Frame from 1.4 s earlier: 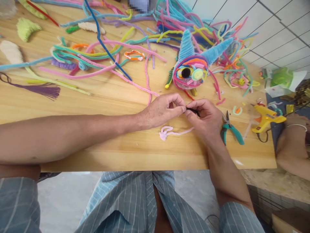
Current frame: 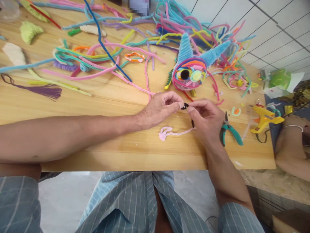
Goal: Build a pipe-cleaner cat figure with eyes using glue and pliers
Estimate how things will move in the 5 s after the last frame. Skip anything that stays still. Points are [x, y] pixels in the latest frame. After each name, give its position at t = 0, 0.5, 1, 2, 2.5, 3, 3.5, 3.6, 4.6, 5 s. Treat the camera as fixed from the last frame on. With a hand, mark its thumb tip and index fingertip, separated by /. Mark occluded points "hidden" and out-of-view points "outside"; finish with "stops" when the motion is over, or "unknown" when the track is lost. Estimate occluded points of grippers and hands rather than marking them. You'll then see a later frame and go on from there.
black pipe cleaner: [186, 106] [185, 107] [186, 107] [187, 110] [190, 108] [186, 107] [188, 108] [187, 109] [191, 104] [196, 102]
left hand: [185, 105]/[181, 107] [187, 105]/[182, 106] [192, 105]/[184, 107] [191, 109]/[188, 109] [191, 105]/[187, 103] [192, 104]/[181, 105] [189, 91]/[173, 105] [191, 93]/[172, 103] [196, 102]/[184, 105] [203, 100]/[190, 104]
right hand: [188, 107]/[188, 106] [182, 108]/[188, 107] [183, 108]/[190, 107] [189, 108]/[192, 107] [192, 107]/[197, 102] [183, 109]/[188, 103] [184, 110]/[190, 104] [183, 110]/[190, 104] [189, 106]/[189, 99] [195, 103]/[193, 102]

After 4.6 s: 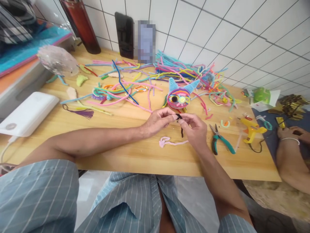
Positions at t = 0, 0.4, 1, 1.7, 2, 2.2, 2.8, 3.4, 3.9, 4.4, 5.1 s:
black pipe cleaner: [179, 118] [181, 117] [183, 119] [184, 115] [183, 114] [183, 113] [183, 120] [183, 121] [180, 121] [184, 124] [182, 125]
left hand: [180, 116]/[175, 119] [182, 116]/[178, 118] [184, 114]/[178, 118] [183, 113]/[178, 115] [184, 112]/[176, 115] [185, 111]/[176, 114] [183, 116]/[177, 123] [182, 122]/[179, 122] [182, 121]/[176, 121] [184, 123]/[181, 121] [181, 126]/[177, 126]
right hand: [179, 120]/[178, 114] [181, 117]/[181, 117] [182, 117]/[185, 119] [183, 115]/[184, 116] [183, 115]/[184, 117] [181, 114]/[182, 117] [183, 121]/[185, 124] [183, 122]/[184, 125] [181, 122]/[182, 125] [185, 125]/[186, 128] [184, 125]/[183, 129]

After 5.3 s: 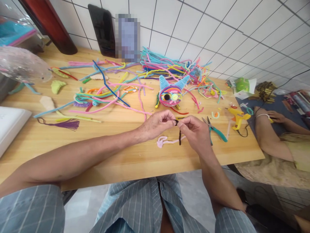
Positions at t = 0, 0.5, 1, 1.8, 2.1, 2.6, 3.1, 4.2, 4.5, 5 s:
black pipe cleaner: [177, 123] [175, 120] [178, 121] [177, 121] [178, 121] [178, 124] [178, 123] [182, 139] [181, 133] [179, 133]
left hand: [178, 123]/[173, 124] [180, 120]/[171, 120] [178, 120]/[174, 120] [180, 122]/[173, 122] [178, 117]/[175, 119] [176, 126]/[181, 123] [176, 120]/[173, 121] [178, 146]/[182, 139] [180, 136]/[177, 132] [179, 135]/[174, 134]
right hand: [179, 123]/[178, 126] [175, 120]/[176, 121] [177, 121]/[180, 123] [175, 123]/[177, 123] [178, 122]/[180, 124] [177, 126]/[180, 127] [178, 125]/[179, 126] [185, 141]/[184, 145] [183, 134]/[184, 138] [179, 134]/[181, 137]

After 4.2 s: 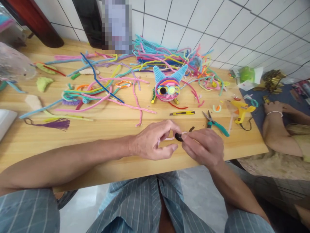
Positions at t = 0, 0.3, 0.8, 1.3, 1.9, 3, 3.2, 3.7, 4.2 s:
black pipe cleaner: [179, 137] [179, 130] [176, 129] [176, 127] [174, 122] [176, 125] [175, 125] [174, 121] [175, 124]
left hand: [175, 145]/[179, 136] [177, 133]/[174, 129] [176, 132]/[171, 131] [176, 128]/[171, 128] [173, 122]/[169, 124] [178, 125]/[172, 127] [178, 125]/[172, 125] [177, 120]/[170, 121] [176, 124]/[173, 124]
right hand: [183, 138]/[181, 143] [180, 130]/[182, 134] [177, 131]/[179, 134] [176, 129]/[176, 128] [175, 124]/[175, 124] [176, 125]/[175, 127] [176, 124]/[175, 126] [176, 122]/[176, 124] [177, 124]/[177, 127]

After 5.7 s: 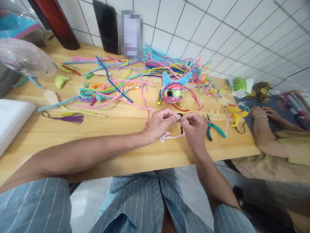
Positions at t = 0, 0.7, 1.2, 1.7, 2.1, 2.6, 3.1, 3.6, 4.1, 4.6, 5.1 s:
black pipe cleaner: [180, 117] [185, 115] [190, 121] [183, 122] [180, 120] [178, 118] [177, 117] [176, 116] [178, 118] stops
left hand: [184, 116]/[177, 120] [187, 118]/[180, 118] [187, 121]/[183, 123] [185, 121]/[179, 122] [184, 120]/[176, 122] [182, 120]/[176, 118] [175, 117]/[172, 119] [177, 117]/[174, 117] [180, 118]/[174, 119] stops
right hand: [179, 118]/[181, 121] [187, 117]/[187, 120] [191, 123]/[186, 118] [184, 121]/[182, 120] [181, 121]/[178, 119] [178, 119]/[177, 118] [178, 122]/[177, 115] [176, 119]/[178, 116] [177, 120]/[177, 120] [177, 120]/[177, 119] [178, 120]/[179, 119]

